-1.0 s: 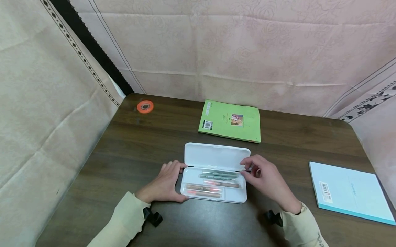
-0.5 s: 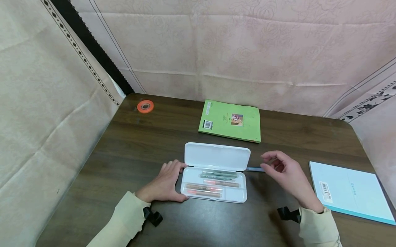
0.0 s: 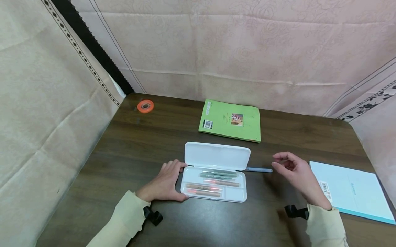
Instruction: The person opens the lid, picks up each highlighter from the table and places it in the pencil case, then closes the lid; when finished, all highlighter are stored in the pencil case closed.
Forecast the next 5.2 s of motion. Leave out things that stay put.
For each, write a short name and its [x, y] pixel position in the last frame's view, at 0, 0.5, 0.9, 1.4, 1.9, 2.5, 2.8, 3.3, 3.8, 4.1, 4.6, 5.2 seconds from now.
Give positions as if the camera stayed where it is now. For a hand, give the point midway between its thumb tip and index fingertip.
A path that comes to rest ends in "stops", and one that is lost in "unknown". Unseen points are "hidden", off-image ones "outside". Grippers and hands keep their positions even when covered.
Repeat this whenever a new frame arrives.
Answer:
blue highlighter: [256, 169] [256, 169] [256, 169] [259, 168] [273, 159] [253, 165] [234, 170] [213, 187] [209, 188] [207, 191] stops
right hand: [272, 161] [271, 168] [268, 171] [271, 173] [287, 166] [267, 169] [250, 175] [228, 188] [221, 191] [222, 190] [232, 177] [251, 153]

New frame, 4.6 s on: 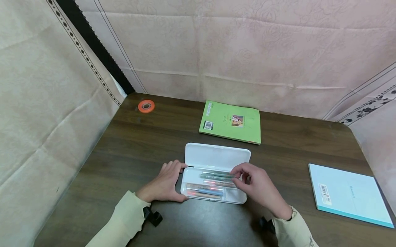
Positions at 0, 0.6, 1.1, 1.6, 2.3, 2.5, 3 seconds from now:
white plastic pencil case: [215, 174] [215, 174] [216, 173] [215, 175] [215, 182] stops
right hand: [232, 178] [252, 154] [247, 153] [249, 159] [246, 182] [244, 184] [241, 186]

